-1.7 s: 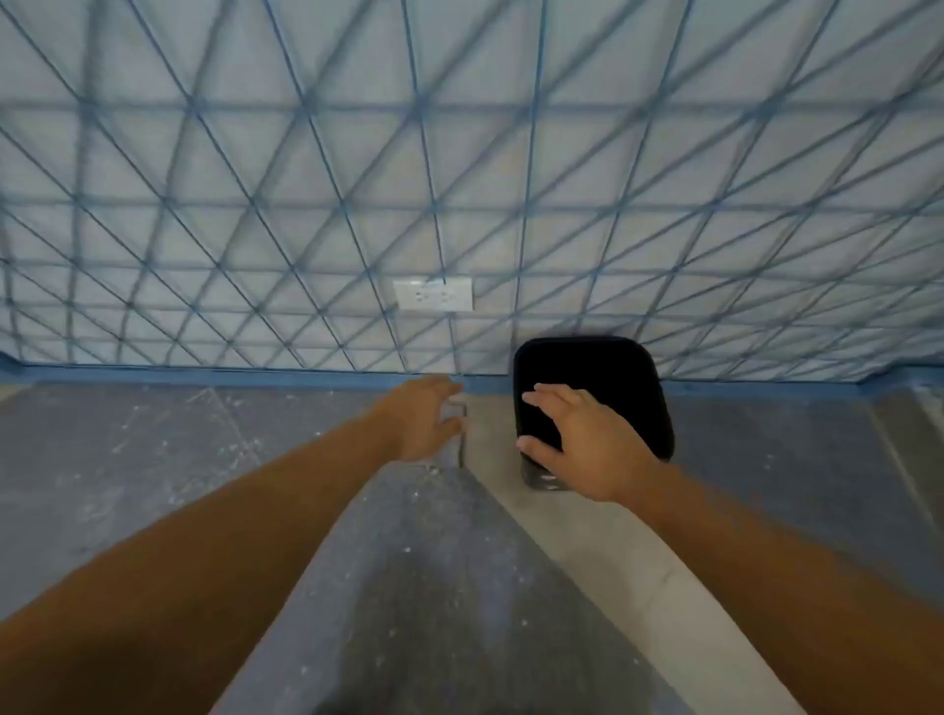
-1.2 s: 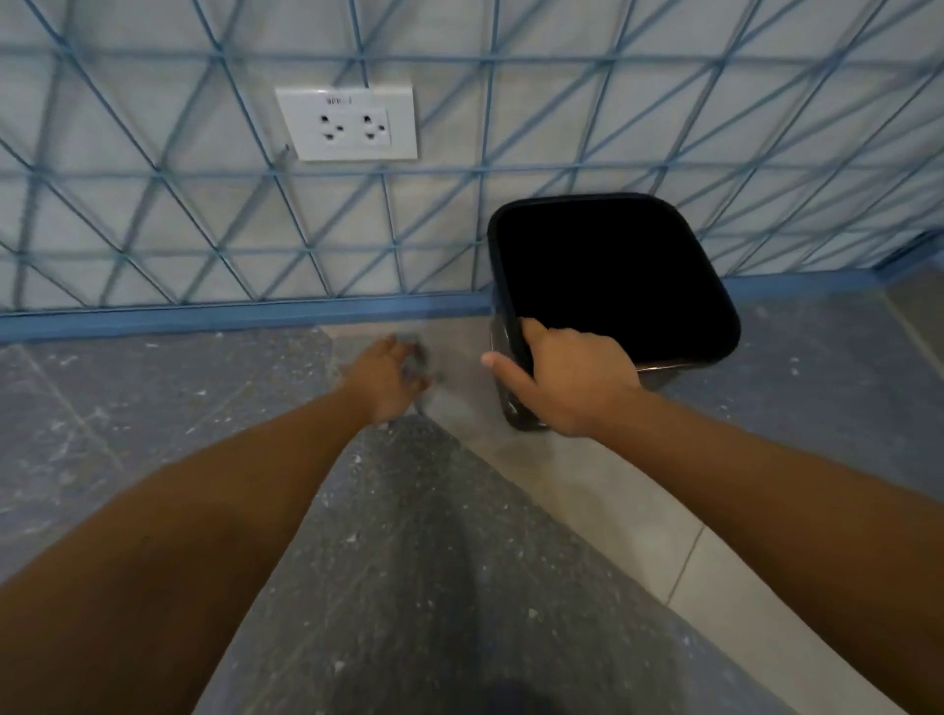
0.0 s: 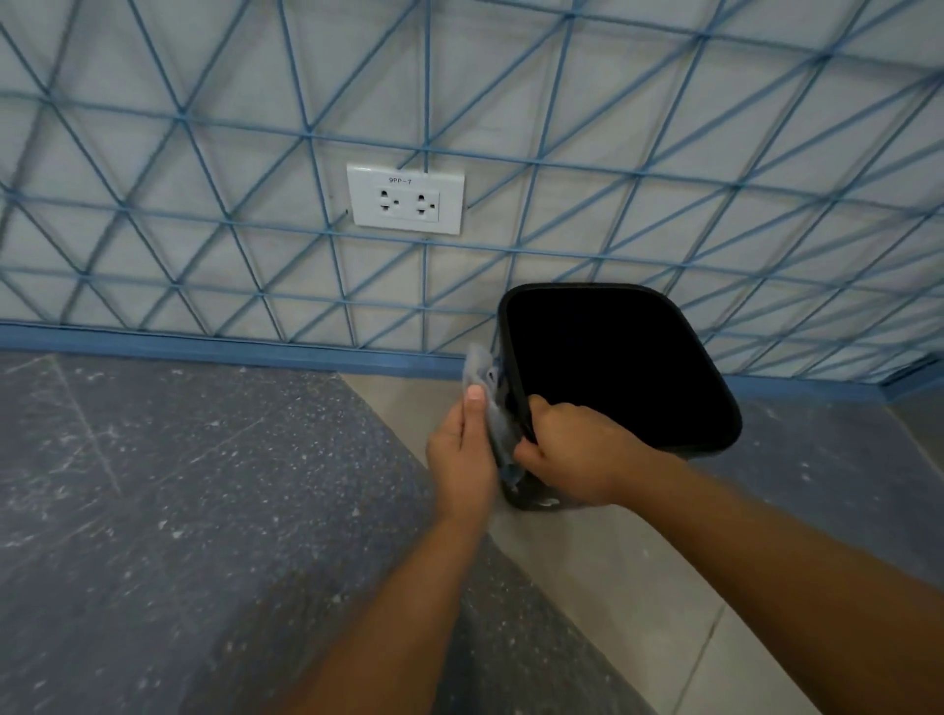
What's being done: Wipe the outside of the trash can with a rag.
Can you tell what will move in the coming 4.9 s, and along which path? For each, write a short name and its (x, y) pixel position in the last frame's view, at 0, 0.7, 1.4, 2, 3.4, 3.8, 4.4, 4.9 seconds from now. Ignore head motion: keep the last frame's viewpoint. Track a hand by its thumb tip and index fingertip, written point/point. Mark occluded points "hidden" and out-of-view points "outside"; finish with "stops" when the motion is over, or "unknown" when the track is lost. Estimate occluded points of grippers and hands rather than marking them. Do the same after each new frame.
black trash can: (611, 383) (618, 420) (619, 418) (617, 398) (613, 397) (606, 396) stops
left hand: (468, 393)/(495, 398) (498, 397)/(522, 387) (496, 419)/(525, 402) (506, 400)/(526, 385) (503, 409)/(519, 388) (489, 392)/(509, 381) (488, 402)/(508, 392) (492, 407)/(513, 389)
right hand: (515, 438)/(533, 434) (510, 479)/(534, 480) (516, 478)/(537, 479) (531, 466)/(547, 464) (533, 471)/(546, 459) (526, 469)/(544, 462) (523, 468)/(540, 459) (524, 470)/(545, 467)

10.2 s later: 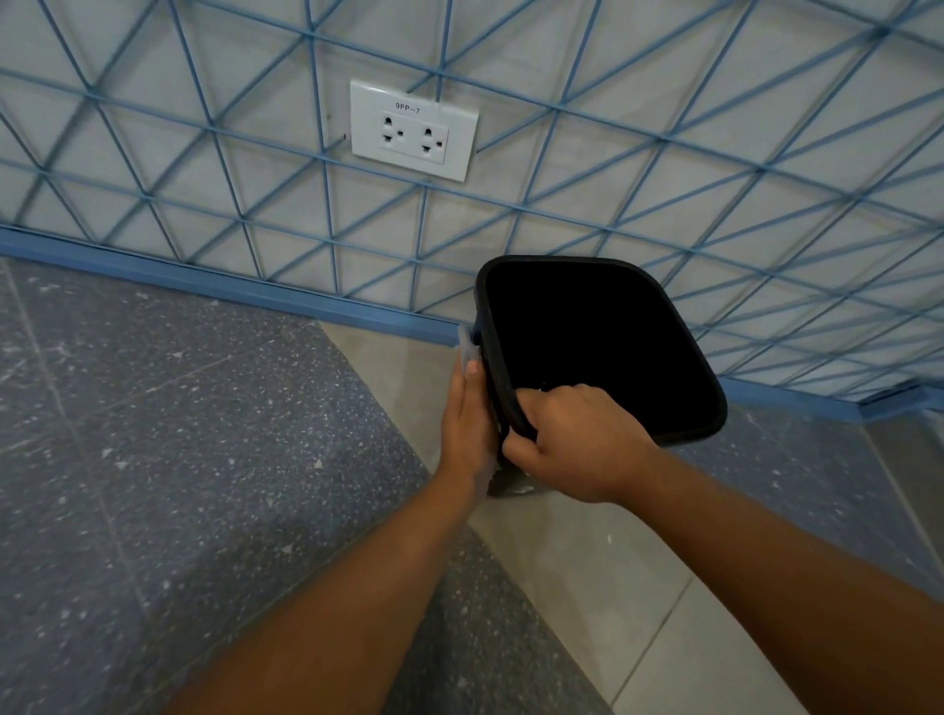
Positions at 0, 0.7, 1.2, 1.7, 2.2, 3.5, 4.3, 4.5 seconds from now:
left hand: (474, 360)/(478, 339) (471, 363)/(487, 354) (473, 374)/(476, 349) (487, 370)/(481, 356) (468, 350)/(462, 324) (464, 354)/(478, 337) (462, 341)/(459, 321) (464, 354)/(465, 331)

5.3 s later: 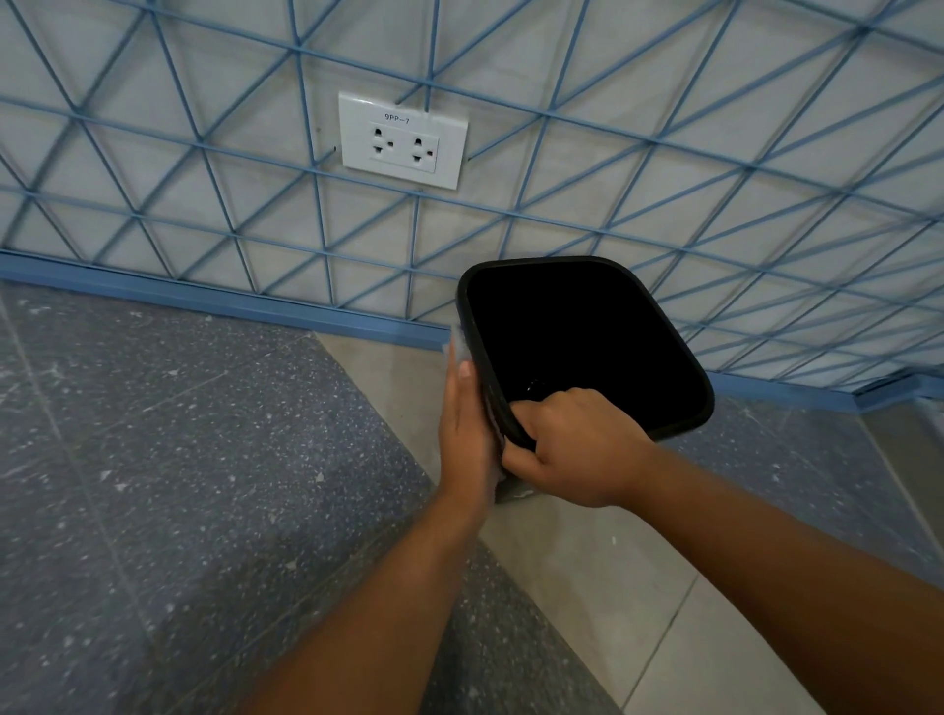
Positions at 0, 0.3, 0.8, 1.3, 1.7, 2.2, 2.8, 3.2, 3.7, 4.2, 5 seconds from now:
black trash can: (580, 363) (581, 363) (578, 360) (579, 361) (566, 361) (548, 362) (551, 357) (543, 362) (569, 370) (571, 375) (568, 377)
gray rag: (459, 345) (460, 347) (459, 339) (453, 338) (442, 376) (456, 421) (453, 446) (450, 426) (456, 380) (446, 380) (441, 391)
left hand: (465, 362)/(467, 343) (464, 371)/(484, 352) (464, 361)/(477, 345) (462, 350)/(465, 336) (427, 346)/(437, 339) (437, 392)/(452, 385) (439, 413)/(438, 398) (437, 402)/(415, 386) (438, 377)/(463, 368) (445, 374)/(458, 371) (440, 390)/(449, 378)
right hand: (496, 439)/(528, 445) (495, 435)/(528, 444) (490, 430)/(521, 436) (492, 434)/(528, 442) (499, 428)/(528, 438) (499, 441)/(529, 448) (536, 452)/(545, 457) (493, 413)/(503, 421) (498, 421)/(504, 429) (504, 427)/(516, 443) (502, 430)/(519, 452)

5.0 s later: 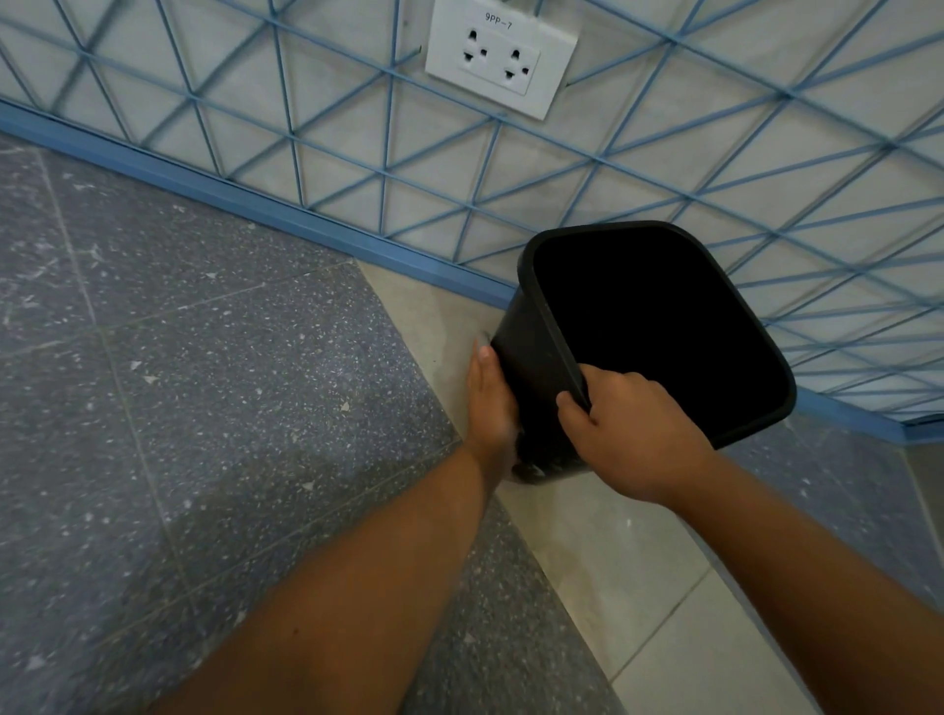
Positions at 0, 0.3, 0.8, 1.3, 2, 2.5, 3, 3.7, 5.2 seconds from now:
gray rag: (484, 342) (486, 340) (496, 336) (499, 326) (488, 342) (494, 336) (489, 334) (500, 334) (502, 326)
left hand: (485, 340)/(493, 331) (489, 340)/(486, 320) (501, 342)/(504, 326) (505, 335)/(508, 320) (491, 347)/(490, 333) (495, 342)/(486, 322) (491, 334)/(500, 325) (503, 345)/(503, 323) (505, 335)/(495, 309)

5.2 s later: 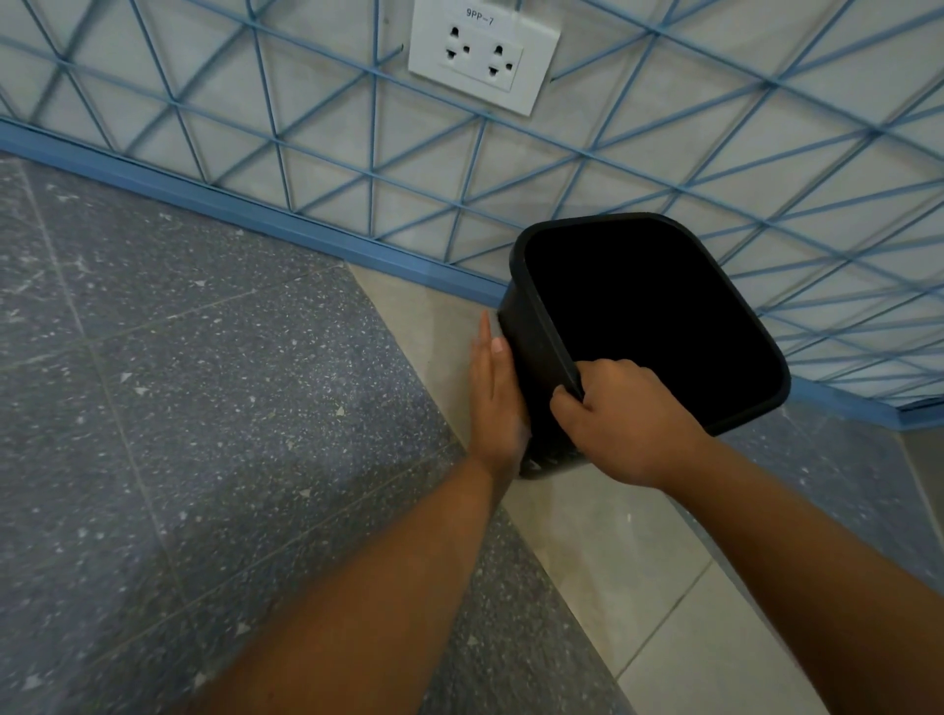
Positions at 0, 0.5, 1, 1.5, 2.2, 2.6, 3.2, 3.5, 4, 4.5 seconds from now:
black trash can: (637, 339) (632, 338) (635, 339) (631, 337) (633, 372) (649, 361) (654, 367) stops
gray rag: (494, 324) (479, 330) (486, 338) (476, 358) (472, 424) (519, 361) (528, 350) (528, 354) (510, 364) (533, 355)
left hand: (497, 334)/(487, 308) (484, 334)/(494, 316) (489, 343)/(490, 324) (480, 362)/(477, 345) (463, 373)/(479, 366) (522, 364)/(530, 337) (523, 359)/(536, 339) (521, 363)/(532, 339) (509, 373)/(524, 351) (530, 361)/(540, 334)
right hand: (550, 385)/(572, 416) (550, 387)/(571, 417) (550, 387)/(573, 415) (550, 384)/(573, 411) (504, 347)/(540, 380) (535, 384)/(560, 435) (533, 393)/(570, 451) stops

